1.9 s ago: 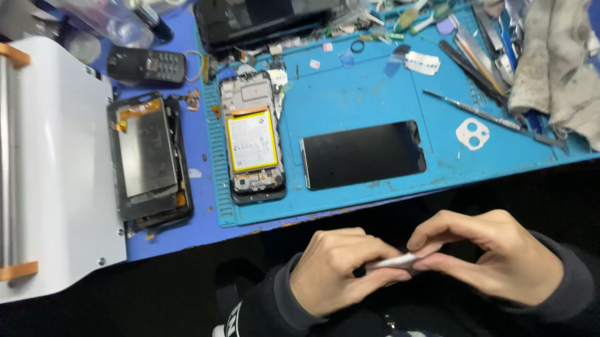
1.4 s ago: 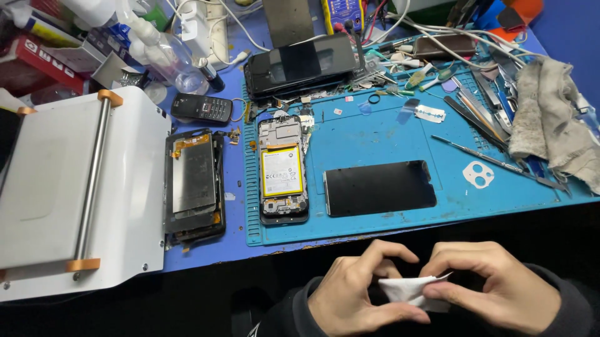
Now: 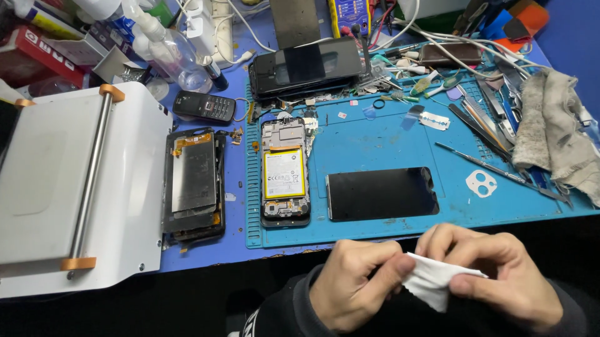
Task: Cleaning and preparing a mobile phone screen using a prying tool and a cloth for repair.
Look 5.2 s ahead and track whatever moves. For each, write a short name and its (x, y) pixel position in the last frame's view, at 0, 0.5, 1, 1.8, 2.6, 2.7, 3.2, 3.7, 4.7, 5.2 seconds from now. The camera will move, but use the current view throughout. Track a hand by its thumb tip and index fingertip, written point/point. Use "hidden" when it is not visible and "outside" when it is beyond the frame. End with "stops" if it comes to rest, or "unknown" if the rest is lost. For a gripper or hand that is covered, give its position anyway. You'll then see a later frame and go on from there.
white cleaning cloth: (434, 278) (475, 265) (503, 221) (439, 187) (438, 194) (434, 184) (436, 185) (442, 184) (445, 192) (444, 187)
black phone screen panel: (382, 194) (382, 194) (382, 194) (388, 162) (379, 167) (377, 167) (377, 168) (377, 165) (379, 175) (379, 173)
left hand: (414, 266)/(400, 283) (436, 279)/(428, 300) (407, 210)/(397, 169) (413, 209)/(404, 160) (411, 211)/(400, 154) stops
right hand: (450, 283)/(444, 281) (503, 255)/(489, 268) (497, 223)/(499, 209) (436, 211)/(434, 191) (433, 210)/(433, 190) (432, 209)/(432, 188) (435, 210)/(434, 190) (439, 213)/(439, 188) stops

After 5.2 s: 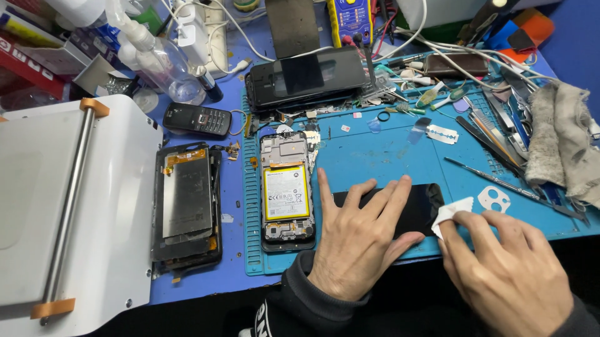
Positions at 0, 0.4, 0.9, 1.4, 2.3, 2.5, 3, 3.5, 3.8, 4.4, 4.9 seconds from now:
white cleaning cloth: (450, 213) (447, 201) (452, 212) (453, 209) (436, 193) (435, 199) (436, 202) (438, 203) (450, 221) (462, 219) (429, 201)
black phone screen panel: (389, 212) (386, 209) (389, 209) (390, 208) (383, 208) (379, 209) (383, 219) (382, 220) (376, 216) (373, 209) (370, 206)
left hand: (419, 240)/(404, 176) (418, 238)/(405, 180) (419, 237)/(406, 182) (417, 237)/(405, 181) (411, 235)/(398, 178) (410, 236)/(396, 177) (414, 246)/(397, 185) (412, 246)/(396, 187) (405, 244)/(393, 185) (401, 234)/(376, 170) (403, 232)/(376, 169)
right hand: (446, 243)/(448, 214) (446, 239)/(446, 212) (449, 242)/(448, 216) (447, 236)/(446, 212) (432, 219)/(433, 196) (429, 218)/(431, 195) (430, 228)/(435, 204) (442, 235)/(442, 204) (457, 243)/(454, 218) (469, 242)/(464, 220) (431, 231)/(427, 208)

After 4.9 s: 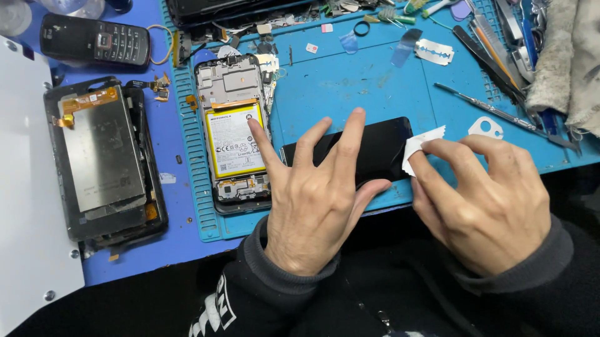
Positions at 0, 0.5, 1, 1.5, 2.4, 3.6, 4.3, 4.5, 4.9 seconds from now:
white cleaning cloth: (420, 146) (411, 138) (401, 134) (398, 132) (388, 127) (394, 133) (387, 119) (398, 120) (394, 118)
black phone screen panel: (349, 157) (345, 157) (344, 159) (342, 160) (348, 171) stops
left hand: (388, 187)/(356, 109) (383, 187)/(356, 112) (380, 188)/(356, 112) (379, 188)/(356, 114) (381, 198)/(358, 122) stops
right hand: (420, 183)/(418, 155) (406, 163)/(405, 140) (399, 159)/(397, 135) (398, 163)/(394, 137) (392, 174)/(385, 141) (388, 170)/(381, 135) (393, 166)/(389, 133) (393, 165)/(389, 134) (398, 165)/(396, 133)

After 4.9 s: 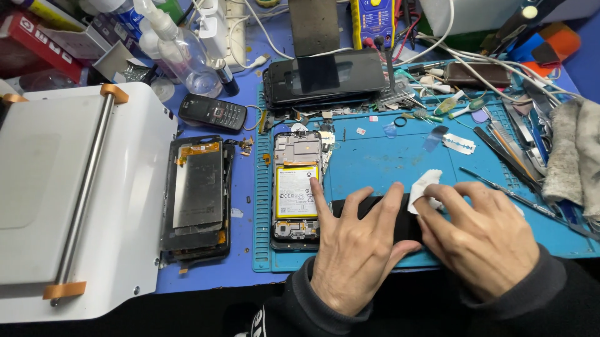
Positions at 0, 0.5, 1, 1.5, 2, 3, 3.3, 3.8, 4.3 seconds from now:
white cleaning cloth: (424, 187) (418, 189) (429, 193) (432, 189) (421, 183) (434, 200) (437, 197) (430, 196) (426, 191)
right hand: (427, 225)/(426, 199) (423, 227)/(419, 200) (422, 228)/(419, 203) (426, 230)/(425, 206) (423, 223)/(424, 200) (432, 233)/(431, 214) (435, 226)/(435, 210) stops

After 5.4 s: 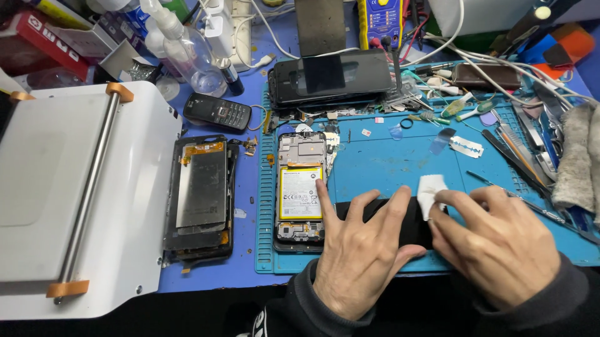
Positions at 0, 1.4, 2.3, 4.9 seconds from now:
white cleaning cloth: (431, 192) (427, 203) (444, 194) (181, 212)
clear spray bottle: (192, 54) (192, 54) (192, 54) (211, 63)
black phone screen panel: (392, 224) (394, 223) (397, 225) (242, 303)
left hand: (421, 253)/(405, 185) (420, 252)/(404, 185) (422, 254)/(405, 182) (164, 224)/(197, 220)
right hand: (437, 230)/(437, 207) (440, 240)/(434, 216) (462, 227)/(453, 203) (240, 31)/(245, 31)

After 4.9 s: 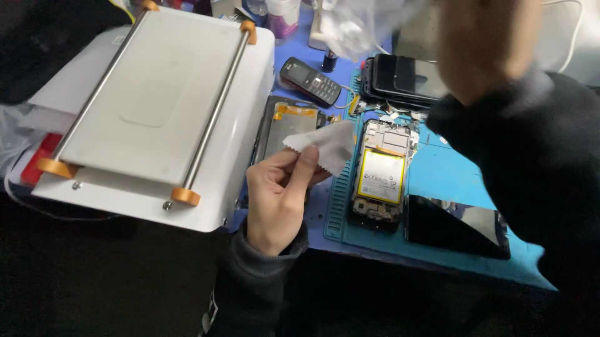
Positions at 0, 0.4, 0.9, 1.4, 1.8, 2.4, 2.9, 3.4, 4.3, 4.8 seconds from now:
white cleaning cloth: (325, 145) (332, 147) (327, 146) (339, 173) (350, 163) (351, 168) (369, 168) (495, 251) (587, 279) (568, 262)
clear spray bottle: (354, 23) (422, 208) (429, 142) (317, 14) (315, 19) (319, 35) (326, 40) stops
left hand: (315, 150)/(330, 158) (316, 156)/(337, 158) (322, 157)/(333, 151) (342, 169)/(345, 162) (344, 164)/(354, 160) (345, 165)/(355, 166) (362, 167)/(372, 164) (485, 259)/(493, 254) (590, 280)/(581, 263) (562, 243)/(558, 221)
right hand: (399, 3)/(397, 5) (406, 176)/(384, 145) (459, 84)/(411, 73) outside outside outside (441, 83)/(410, 132) (503, 266)/(495, 259) (580, 307)/(562, 275) (586, 268)/(556, 258)

